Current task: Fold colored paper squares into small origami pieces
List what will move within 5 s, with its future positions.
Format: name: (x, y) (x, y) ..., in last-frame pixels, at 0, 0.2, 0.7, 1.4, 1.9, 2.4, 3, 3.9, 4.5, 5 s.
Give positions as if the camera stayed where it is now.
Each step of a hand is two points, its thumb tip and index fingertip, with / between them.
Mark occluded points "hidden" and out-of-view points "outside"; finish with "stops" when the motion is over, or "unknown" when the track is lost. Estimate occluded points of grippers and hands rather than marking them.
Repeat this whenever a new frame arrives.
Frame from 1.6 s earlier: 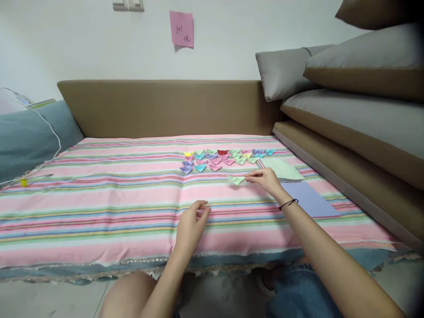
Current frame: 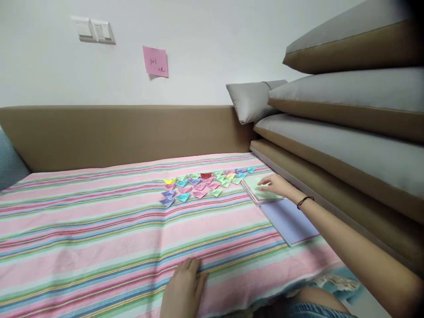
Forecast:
lavender paper square: (291, 220) (291, 220) (290, 218) (299, 222) (240, 292) (221, 247) (232, 272) (222, 248) stops
left hand: (201, 272)/(204, 269) (202, 272)/(204, 269) (204, 274)/(204, 270) (206, 272)/(205, 262) (219, 270)/(209, 237) (199, 251)/(201, 256) (206, 291)/(215, 274) (237, 282)/(232, 254) (239, 285)/(232, 256) (235, 283)/(234, 255)
right hand: (260, 189)/(258, 187) (278, 217)/(275, 210) (291, 242)/(286, 224) (301, 233)/(297, 235) (265, 236)/(266, 244) (236, 238)/(229, 236) (254, 266)/(241, 266) (234, 243)/(248, 253) (236, 245)/(242, 243) (237, 243)/(234, 232)

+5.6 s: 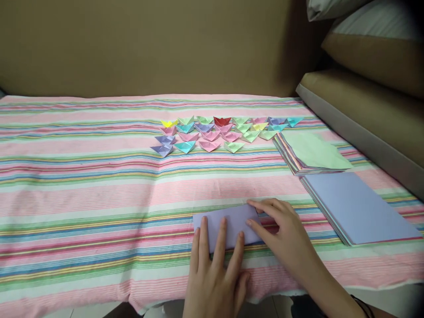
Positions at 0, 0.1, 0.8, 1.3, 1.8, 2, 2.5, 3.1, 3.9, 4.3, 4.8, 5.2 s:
lavender paper square: (228, 226) (228, 226) (227, 226) (229, 227) (230, 226) (229, 226) (230, 227) (224, 229) (218, 286) (244, 317) (222, 295) (225, 302)
left hand: (248, 270)/(244, 234) (244, 267)/(245, 234) (249, 269)/(245, 233) (240, 265)/(246, 234) (240, 265)/(232, 229) (240, 265)/(235, 229) (247, 270)/(255, 239) (220, 278)/(228, 248) (215, 286)/(208, 257) (231, 281)/(236, 282) (206, 268)/(203, 268) (205, 267)/(202, 263)
right hand: (250, 218)/(246, 203) (250, 217)/(248, 202) (252, 216)/(251, 199) (250, 221)/(253, 199) (242, 233)/(254, 194) (242, 234)/(254, 194) (268, 222)/(259, 204) (236, 241)/(220, 224) (240, 274)/(233, 277) (236, 281)/(231, 287) (267, 261)/(261, 260) (279, 258)/(262, 234)

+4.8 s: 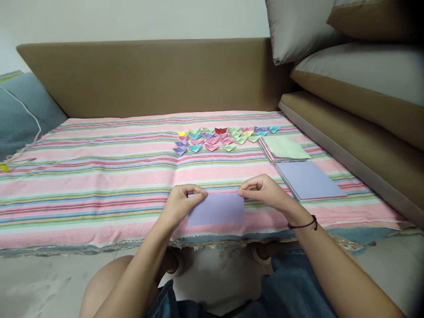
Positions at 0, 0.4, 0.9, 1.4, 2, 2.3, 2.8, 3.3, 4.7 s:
lavender paper square: (217, 208) (218, 209) (221, 227) (235, 203) (218, 194) (217, 190) (217, 191) (221, 203) (222, 212)
left hand: (209, 193)/(207, 198) (208, 192)/(207, 197) (220, 212)/(222, 216) (202, 196)/(200, 202) (217, 204)/(212, 175) (210, 193)/(213, 188) (214, 191)/(213, 200) (220, 195)/(215, 202) (198, 207)/(206, 206)
right hand: (239, 194)/(238, 197) (241, 186)/(237, 183) (228, 209)/(227, 215) (247, 187)/(248, 191) (236, 188)/(235, 192) (235, 188)/(236, 191) (226, 197)/(222, 185) (221, 197)/(220, 189) (243, 206)/(237, 207)

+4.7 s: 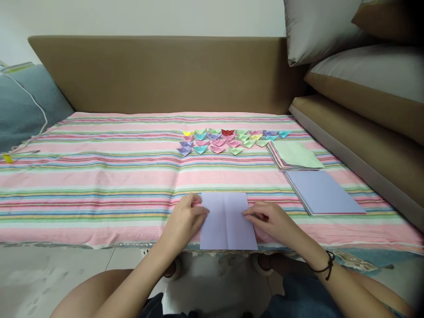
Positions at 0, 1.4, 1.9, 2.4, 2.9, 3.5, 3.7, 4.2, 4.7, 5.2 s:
lavender paper square: (227, 221) (229, 202) stops
left hand: (201, 214)/(210, 213) (213, 209)/(221, 198) (239, 229)/(234, 206) (240, 231)/(234, 205) (240, 230)/(234, 205) (240, 229)/(234, 205) (240, 229)/(233, 205) stops
right hand: (250, 215)/(243, 216) (244, 203)/(252, 214) (243, 202)/(251, 211) (243, 202)/(250, 211) (242, 202)/(251, 210) (244, 201)/(247, 189) (244, 202)/(247, 189) (243, 202)/(244, 194) stops

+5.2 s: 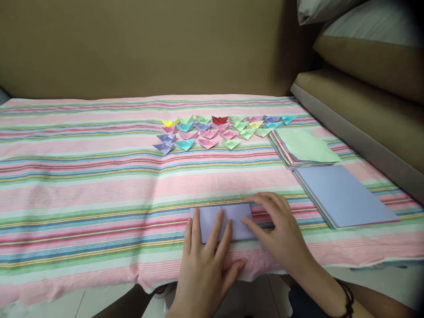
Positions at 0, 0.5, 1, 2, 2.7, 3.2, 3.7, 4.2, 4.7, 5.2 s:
lavender paper square: (223, 223) (223, 223) (224, 224) (225, 225) (223, 224) (221, 224) (214, 232) (230, 276) (225, 275) (231, 289)
left hand: (238, 258)/(234, 221) (237, 259)/(227, 218) (237, 262)/(231, 221) (233, 277)/(250, 239) (218, 292)/(232, 241) (194, 301)/(197, 248) (200, 262)/(197, 229) (220, 264)/(222, 254) (214, 262)/(214, 267) (223, 264)/(226, 272)
right hand: (246, 217)/(246, 205) (239, 252)/(225, 230) (242, 260)/(224, 243) (259, 231)/(245, 221) (243, 231)/(225, 222) (244, 231)/(227, 222) (237, 240)/(230, 243) (234, 253)/(232, 269) (245, 252)/(245, 268) (236, 260)/(236, 273)

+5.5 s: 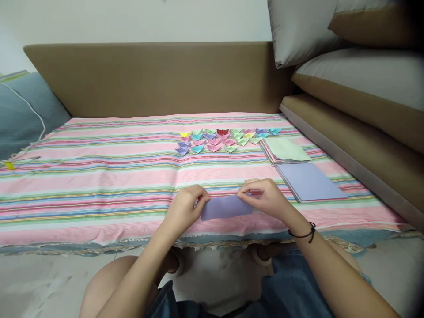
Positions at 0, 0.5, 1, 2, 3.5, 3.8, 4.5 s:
lavender paper square: (225, 207) (218, 182) (230, 187) (222, 190) (224, 197) (222, 197) (226, 206)
left hand: (208, 196)/(208, 203) (201, 184)/(199, 190) (215, 193)/(217, 197) (214, 195)/(216, 190) (208, 185)/(217, 195) (217, 194)/(204, 190) (218, 211)/(218, 193)
right hand: (240, 194)/(239, 199) (244, 179)/(235, 181) (235, 193)/(230, 197) (233, 193)/(231, 187) (230, 193)/(230, 193) (232, 190)/(231, 188) (235, 196)/(233, 188)

